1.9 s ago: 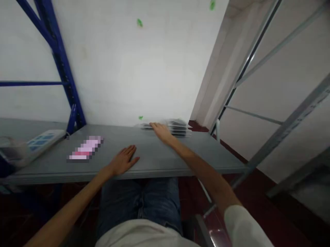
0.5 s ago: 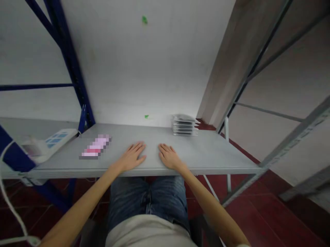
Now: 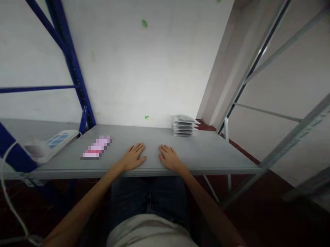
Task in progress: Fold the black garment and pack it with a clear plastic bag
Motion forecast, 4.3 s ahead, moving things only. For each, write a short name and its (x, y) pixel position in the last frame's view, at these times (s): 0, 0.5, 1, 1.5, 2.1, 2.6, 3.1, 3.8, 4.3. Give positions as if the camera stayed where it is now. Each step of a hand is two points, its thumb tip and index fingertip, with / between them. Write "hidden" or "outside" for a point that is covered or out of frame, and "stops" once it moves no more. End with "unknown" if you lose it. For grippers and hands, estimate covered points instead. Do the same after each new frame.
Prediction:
right hand: (159, 155)/(158, 148) (158, 157)/(158, 148) (158, 157)/(158, 148) (158, 157)/(158, 148) (157, 157)/(157, 148) (158, 157)/(158, 148) (158, 157)/(158, 148) (158, 157)/(158, 148) (179, 127)/(183, 115)

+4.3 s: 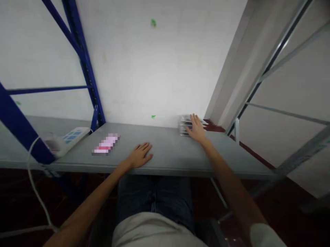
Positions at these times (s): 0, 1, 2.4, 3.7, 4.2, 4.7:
clear plastic bag: (190, 119) (190, 119) (153, 144) (163, 144) (163, 143) (160, 144)
left hand: (152, 155)/(152, 146) (152, 155)/(153, 146) (153, 150)/(156, 146) (153, 148)/(153, 149) (152, 149)/(153, 148) (155, 154)/(155, 154)
right hand: (186, 127)/(190, 115) (195, 124)/(191, 117) (158, 150)/(155, 147) (177, 141)/(177, 142) (181, 140)/(180, 141) (167, 147)/(165, 147)

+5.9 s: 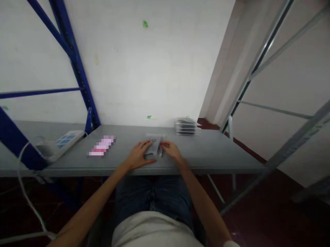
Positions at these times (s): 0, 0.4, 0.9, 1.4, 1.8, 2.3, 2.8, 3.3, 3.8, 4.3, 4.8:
clear plastic bag: (154, 145) (154, 147) (152, 147) (144, 136) (152, 140) (151, 141) (163, 141) (172, 147) (214, 150) stops
black garment: (154, 147) (155, 147) (165, 146) (161, 144) (153, 149) (153, 149) (153, 149) (152, 146) (154, 146) (163, 145) (167, 143)
left hand: (155, 160)/(154, 143) (153, 155)/(154, 143) (152, 155)/(155, 145) (140, 143)/(144, 138) (147, 148)/(153, 146) (148, 149)/(149, 151) (149, 147)/(149, 147) (151, 150)/(152, 148) (149, 147)/(148, 143) (153, 155)/(157, 146) (149, 146)/(148, 138)
right hand: (162, 146)/(160, 145) (160, 143)/(160, 144) (168, 144)/(171, 142) (169, 144)/(170, 143) (154, 149)/(152, 148) (155, 147)/(153, 147) (181, 143)/(182, 143) (179, 144)/(177, 142) (207, 150)/(205, 146) (169, 144)/(171, 150) (174, 134)/(171, 136)

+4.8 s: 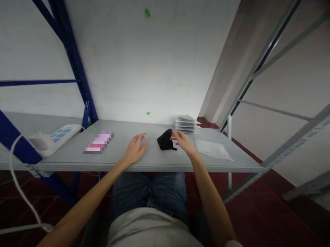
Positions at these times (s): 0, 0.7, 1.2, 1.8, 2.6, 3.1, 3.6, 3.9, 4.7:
black garment: (166, 140) (165, 143) (163, 144) (155, 144) (155, 145) (156, 147) (154, 148) (155, 147) (152, 149)
left hand: (147, 142)/(147, 134) (151, 146)/(149, 140) (148, 143)/(147, 138) (144, 143)/(144, 137) (132, 155)/(135, 154) (136, 144)/(137, 141) (135, 129)/(133, 128) (148, 148)/(148, 144) (146, 136)/(144, 135)
right hand: (173, 131)/(170, 133) (175, 142)/(175, 144) (168, 141)/(169, 144) (169, 141)/(167, 137) (182, 159)/(181, 159) (184, 148)/(180, 145) (181, 148)/(178, 143) (179, 146)/(177, 143) (177, 135)/(176, 134)

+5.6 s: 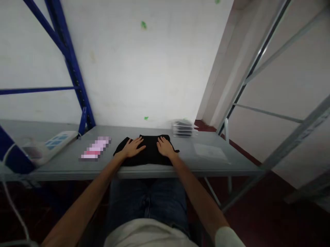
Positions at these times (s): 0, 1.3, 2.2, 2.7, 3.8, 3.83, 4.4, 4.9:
clear plastic bag: (183, 122) (181, 122) (154, 140) (155, 141) (148, 135) (147, 135) (133, 136) (132, 132)
left hand: (145, 147)/(145, 140) (155, 149)/(154, 140) (145, 150)/(147, 148) (141, 146)/(140, 146) (132, 145)/(138, 140) (131, 144)/(136, 139) (120, 138)/(122, 133) (117, 135)/(119, 131)
right hand: (157, 143)/(157, 139) (174, 123)/(172, 123) (149, 151)/(148, 150) (171, 144)/(170, 143) (168, 143)/(158, 138) (168, 143)/(159, 138) (167, 143)/(164, 137) (163, 142)/(160, 141)

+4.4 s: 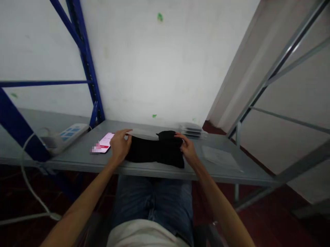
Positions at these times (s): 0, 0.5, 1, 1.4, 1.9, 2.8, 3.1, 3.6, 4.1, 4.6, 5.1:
clear plastic bag: (143, 134) (142, 130) (154, 138) (159, 138) (161, 140) (172, 141) (179, 148) (216, 148) (222, 155) stops
black garment: (169, 138) (165, 143) (163, 144) stops
left hand: (129, 135)/(132, 130) (127, 131)/(129, 128) (141, 137)/(143, 135) (148, 141)/(140, 127) (160, 149)/(161, 149) (156, 147)/(155, 148) (164, 154)/(165, 153) (154, 147)/(154, 140) (152, 146)/(151, 141) (152, 147)/(151, 142) (152, 152)/(149, 143)
right hand: (176, 144)/(174, 138) (171, 142)/(169, 141) (172, 144)/(169, 141) (176, 143)/(171, 139) (165, 149)/(159, 148) (188, 147)/(186, 141) (174, 151)/(166, 145) (217, 149)/(208, 140) (216, 158)/(210, 149) (213, 163)/(208, 153) (166, 152)/(167, 141)

